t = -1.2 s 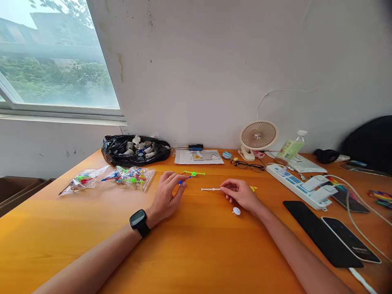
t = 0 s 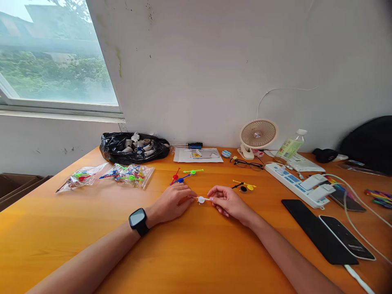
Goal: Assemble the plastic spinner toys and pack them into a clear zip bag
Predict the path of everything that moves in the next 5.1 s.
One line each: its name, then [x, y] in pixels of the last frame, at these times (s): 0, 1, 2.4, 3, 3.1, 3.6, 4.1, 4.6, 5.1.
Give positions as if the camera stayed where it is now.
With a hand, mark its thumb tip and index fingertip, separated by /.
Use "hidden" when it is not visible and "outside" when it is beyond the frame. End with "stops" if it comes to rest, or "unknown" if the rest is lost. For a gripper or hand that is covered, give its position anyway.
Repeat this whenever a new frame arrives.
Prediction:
white spinner arrow: [202, 199] [199, 199] [197, 198] [197, 198] [199, 197] [200, 201] [200, 202] [202, 234] [200, 213]
white round spinner base: [201, 200] [197, 200] [197, 199] [197, 199] [198, 199] [198, 204] [198, 203] [204, 232] [201, 207]
black spinner arrow: [238, 186] [238, 186] [236, 187] [227, 189] [227, 189] [226, 189] [225, 188] stops
left hand: [194, 198]/[198, 199] [197, 211]/[201, 203] [185, 184]/[189, 179] [194, 200]/[200, 195] [196, 206]/[203, 201] [189, 205]/[203, 205] [198, 210]/[204, 204] [193, 198]/[199, 193] [202, 212]/[201, 207]
right hand: [208, 198]/[209, 197] [211, 185]/[209, 190] [238, 185]/[237, 187] [230, 188]/[229, 191] [229, 188]/[228, 190] [210, 198]/[205, 194] [216, 185]/[212, 196] [211, 211]/[211, 208] [201, 209]/[202, 208]

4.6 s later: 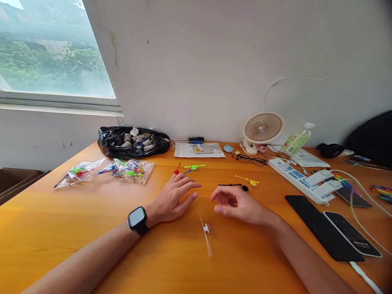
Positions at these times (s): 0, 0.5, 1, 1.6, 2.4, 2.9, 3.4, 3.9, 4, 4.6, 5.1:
white spinner arrow: [205, 231] [202, 209] [199, 195] stops
white round spinner base: [207, 229] [203, 204] [200, 195] stops
black spinner arrow: [230, 185] [230, 185] [230, 185] [230, 185] [230, 185] [232, 185] [246, 175] [245, 196] [246, 202] [241, 194] [225, 199]
black round spinner base: [245, 188] [245, 188] [245, 188] [245, 188] [245, 188] [245, 188] [245, 188] [247, 198] [248, 205] [231, 230] [231, 230]
left hand: [195, 194]/[202, 189] [204, 209]/[203, 203] [201, 196]/[203, 193] [201, 196]/[204, 196] [193, 181]/[194, 178] [185, 174]/[184, 180] [182, 172]/[183, 181] [183, 181]/[169, 189] [186, 184]/[171, 191] [181, 179]/[170, 188] [182, 180]/[170, 188]
right hand: [214, 208]/[214, 204] [203, 206]/[205, 204] [203, 195]/[204, 202] [205, 193]/[205, 198] [227, 171]/[238, 196] [235, 186]/[234, 182] [247, 175]/[248, 177] [239, 192]/[245, 196] [240, 199]/[246, 203] [238, 189]/[232, 192] [226, 196]/[224, 198]

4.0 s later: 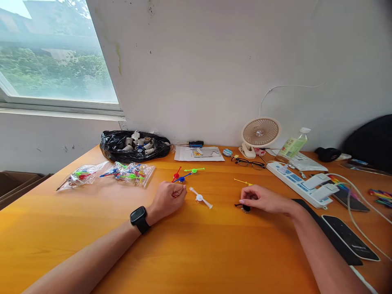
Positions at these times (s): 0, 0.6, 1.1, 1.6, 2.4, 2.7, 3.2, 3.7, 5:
white spinner arrow: [200, 197] [200, 197] [200, 197] [200, 197] [193, 188] [190, 179] stops
white round spinner base: [200, 198] [200, 198] [200, 198] [200, 198] [191, 189] [189, 180] stops
black spinner arrow: [243, 204] [236, 196] [222, 201] [213, 199] [225, 183] [233, 205] [207, 204] [203, 199] [202, 201]
black round spinner base: [246, 208] [230, 232] [230, 232] [230, 232] [230, 232] [230, 232] [200, 218] [203, 206] [200, 203]
left hand: [185, 187]/[170, 194] [181, 183]/[170, 191] [182, 183]/[170, 191] [182, 183]/[170, 191] [193, 200]/[196, 197] [190, 191]/[192, 187] [195, 200]/[191, 199] [202, 209]/[203, 192] [193, 203]/[202, 203]
right hand: [238, 202]/[244, 206] [237, 192]/[231, 195] [225, 199]/[223, 201] [217, 198]/[215, 186] [228, 183]/[225, 184] [236, 217]/[232, 213] [205, 211]/[207, 206] [209, 197]/[205, 202] [205, 203]/[202, 207]

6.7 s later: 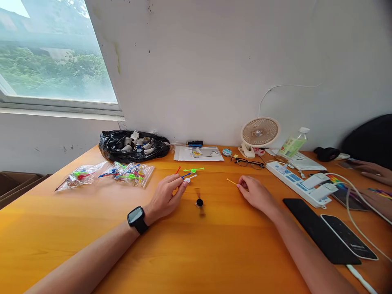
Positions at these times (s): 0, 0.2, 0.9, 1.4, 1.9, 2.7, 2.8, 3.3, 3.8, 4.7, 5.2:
black spinner arrow: [200, 202] [200, 202] [200, 202] [200, 202] [200, 202] [200, 202] [200, 202] [200, 202] [200, 203] [195, 181] [195, 181]
black round spinner base: [200, 203] [200, 203] [200, 203] [200, 203] [200, 203] [200, 203] [200, 203] [200, 203] [200, 205] [195, 181] [195, 181]
yellow spinner arrow: [235, 184] [229, 187] [237, 174] [237, 182] [237, 187] [236, 187] [236, 188] [226, 189] [222, 192] [203, 200] [201, 200]
yellow round spinner base: [234, 200] [234, 200] [234, 200] [234, 200] [234, 200] [234, 200] [234, 200] [234, 200] [235, 203] [203, 206] [201, 204]
left hand: [187, 184]/[182, 194] [186, 183]/[183, 193] [186, 184]/[189, 188] [185, 188]/[186, 189] [184, 188]/[185, 192] [186, 184]/[186, 185] [186, 184]/[186, 185] [188, 186]/[180, 198] [201, 216]/[207, 206] [199, 203]/[204, 199] [195, 203]/[201, 203]
right hand: [240, 185]/[241, 188] [233, 187]/[235, 190] [237, 176]/[237, 174] [238, 183]/[236, 184] [234, 185]/[234, 188] [233, 186]/[232, 188] [233, 186]/[232, 187] [228, 187]/[228, 188] [225, 190]/[225, 194] [210, 199]/[210, 202] [203, 201]/[205, 201]

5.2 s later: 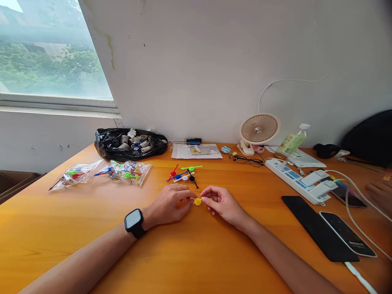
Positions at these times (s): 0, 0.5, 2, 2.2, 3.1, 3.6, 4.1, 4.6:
yellow spinner arrow: [198, 198] [198, 199] [197, 207] [201, 209] [228, 246] [199, 202] stops
yellow round spinner base: [197, 202] [198, 202] [199, 207] [199, 211] [232, 243] [200, 204] stops
left hand: [192, 201]/[198, 200] [191, 202]/[200, 202] [193, 208]/[201, 208] [195, 210]/[201, 210] [194, 200]/[199, 199] [199, 208]/[204, 203] [200, 210]/[199, 211] [200, 209]/[200, 204]
right hand: [200, 198]/[202, 198] [200, 198]/[202, 201] [207, 200]/[203, 196] [207, 202]/[205, 203] [238, 260]/[225, 237] [201, 205]/[203, 206] [201, 209]/[201, 207] [198, 206]/[200, 205]

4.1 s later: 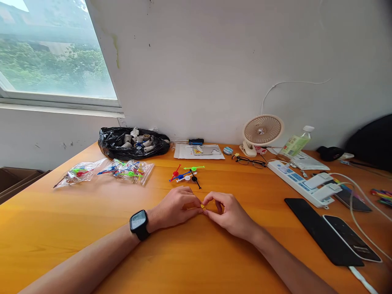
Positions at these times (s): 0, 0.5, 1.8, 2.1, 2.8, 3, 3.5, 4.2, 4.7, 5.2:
black spinner arrow: [195, 178] [195, 178] [195, 178] [195, 178] [195, 178] [195, 178] [199, 176] hidden hidden [204, 170]
black round spinner base: [195, 179] [195, 179] [195, 179] [195, 179] [195, 179] [195, 179] [196, 173] hidden hidden [202, 171]
left hand: [203, 210]/[202, 211] [203, 210]/[203, 205] [184, 180]/[183, 170] [184, 181]/[182, 169] [182, 182]/[184, 170] [183, 181]/[186, 169] [198, 175]/[200, 167] [254, 179]/[244, 175] [212, 145]/[210, 154] [177, 156]/[181, 147]
right hand: [203, 210]/[204, 207] [201, 207]/[202, 205] [226, 176]/[218, 185] outside/[243, 241] unknown

